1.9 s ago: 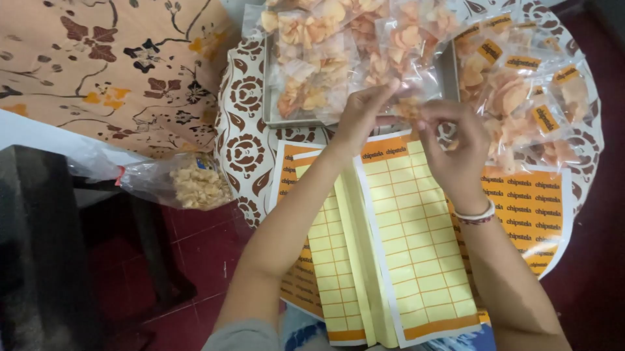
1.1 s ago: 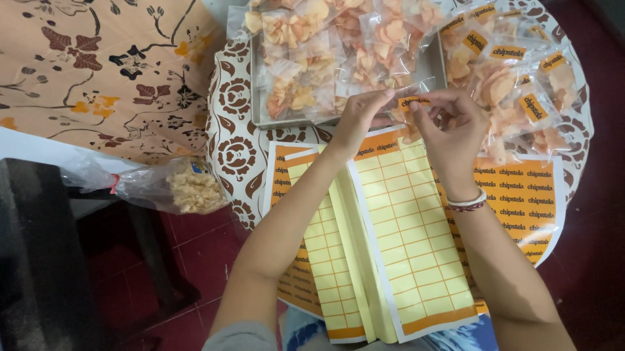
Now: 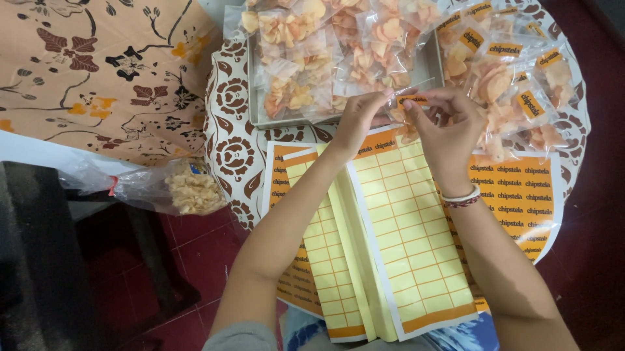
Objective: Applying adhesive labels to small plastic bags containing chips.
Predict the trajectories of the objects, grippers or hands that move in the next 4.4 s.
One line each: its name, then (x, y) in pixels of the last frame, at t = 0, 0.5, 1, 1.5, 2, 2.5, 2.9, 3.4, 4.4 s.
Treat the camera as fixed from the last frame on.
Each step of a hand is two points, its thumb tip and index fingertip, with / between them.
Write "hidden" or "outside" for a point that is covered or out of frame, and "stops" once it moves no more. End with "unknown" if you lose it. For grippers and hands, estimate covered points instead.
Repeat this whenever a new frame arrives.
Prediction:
small clear bag of chips with orange label: (415, 113) (414, 112) (414, 113) (413, 113) (405, 115) (404, 121) (409, 117) (404, 114) (403, 112)
left hand: (390, 91)/(403, 106) (392, 91)/(406, 106) (390, 96)/(399, 111) (390, 92)/(402, 109) (390, 91)/(393, 103) (394, 102)/(402, 108) (397, 98)/(399, 97) (396, 89)/(396, 93) (393, 92)/(396, 88)
right hand: (400, 98)/(419, 95) (401, 97)/(420, 94) (399, 99)/(418, 98) (399, 98)/(416, 98) (398, 109)/(415, 103) (396, 113)/(406, 107) (401, 108)/(413, 102) (404, 106)/(410, 101) (407, 100)/(413, 87)

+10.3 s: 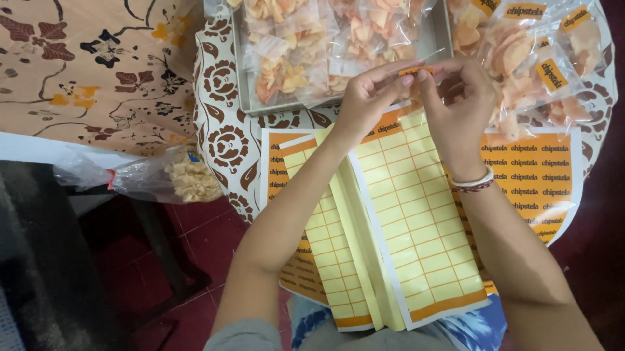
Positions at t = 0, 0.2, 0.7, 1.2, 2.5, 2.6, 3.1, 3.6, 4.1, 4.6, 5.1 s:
left hand: (412, 80)/(421, 63) (411, 79)/(419, 61) (415, 87)/(420, 59) (400, 85)/(418, 65) (417, 78)/(420, 65) (418, 82)/(420, 65) (425, 85)/(429, 66) (420, 89)/(430, 67) (413, 92)/(428, 71) (406, 82)/(419, 66) (410, 82)/(422, 69)
right hand: (420, 69)/(429, 77) (420, 66)/(430, 76) (424, 64)/(432, 75) (416, 68)/(423, 77) (429, 72)/(433, 71) (430, 72)/(436, 70) stops

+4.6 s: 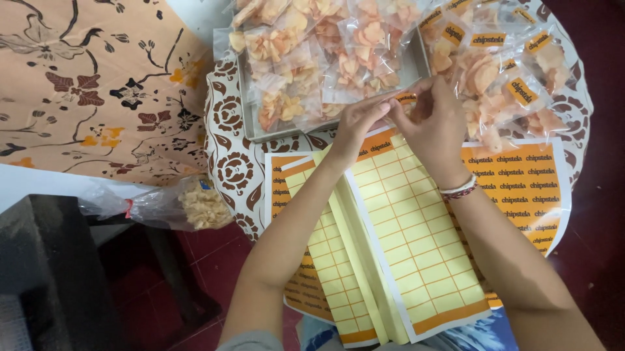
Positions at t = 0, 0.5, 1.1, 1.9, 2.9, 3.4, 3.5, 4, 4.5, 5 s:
small clear bag of chips with orange label: (406, 109) (405, 111) (403, 114) (395, 132) (382, 101) (404, 98) (398, 98) (407, 104) (408, 114) (406, 118)
left hand: (389, 107)/(400, 93) (392, 107)/(402, 96) (397, 111)/(407, 99) (386, 112)/(385, 104) (351, 95)/(375, 74) (382, 88)/(381, 88) (389, 99)/(384, 97) (404, 112)/(394, 81) (413, 105)/(404, 86) (406, 102)/(404, 99)
right hand: (395, 101)/(414, 94) (409, 98)/(417, 96) (414, 94)/(420, 97) (400, 118)/(406, 121) (391, 87)/(399, 80) (417, 78)/(415, 66) (402, 92)/(408, 80) (406, 81)/(418, 81) (411, 94)/(422, 96) (413, 94)/(422, 100)

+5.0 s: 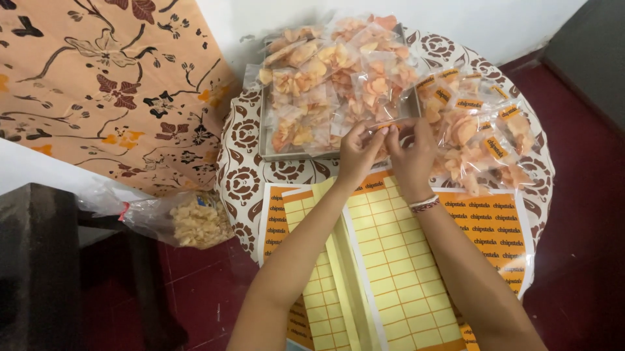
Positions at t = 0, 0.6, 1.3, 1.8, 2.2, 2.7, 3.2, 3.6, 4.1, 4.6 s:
left hand: (388, 129)/(386, 127) (380, 125)/(380, 125) (386, 124)/(388, 124) (384, 129)/(385, 128) (381, 127)/(385, 126) (371, 128)/(378, 134) (380, 124)/(387, 128) (372, 128)/(378, 134) (370, 125)/(374, 136) (374, 127)/(377, 139)

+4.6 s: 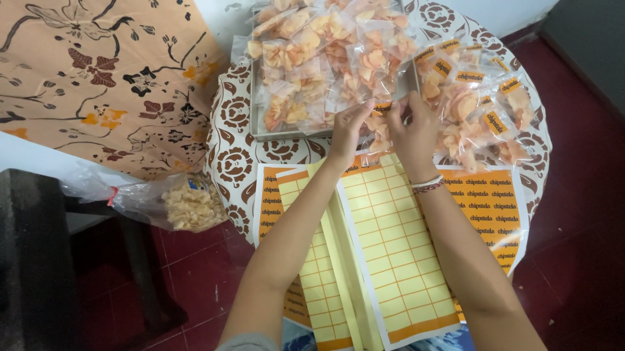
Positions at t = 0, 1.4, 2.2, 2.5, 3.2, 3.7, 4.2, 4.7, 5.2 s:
left hand: (371, 103)/(373, 116) (367, 101)/(367, 120) (360, 96)/(364, 112) (369, 97)/(369, 115) (369, 102)/(377, 101) (370, 99)/(377, 116) (370, 97)/(375, 116) (388, 113)/(383, 109) (384, 114)/(383, 108)
right hand: (398, 103)/(400, 114) (396, 110)/(400, 116) (391, 100)/(387, 98) (397, 101)/(391, 98) (398, 96)/(391, 102) (397, 97)/(391, 101) (397, 97)/(389, 106) stops

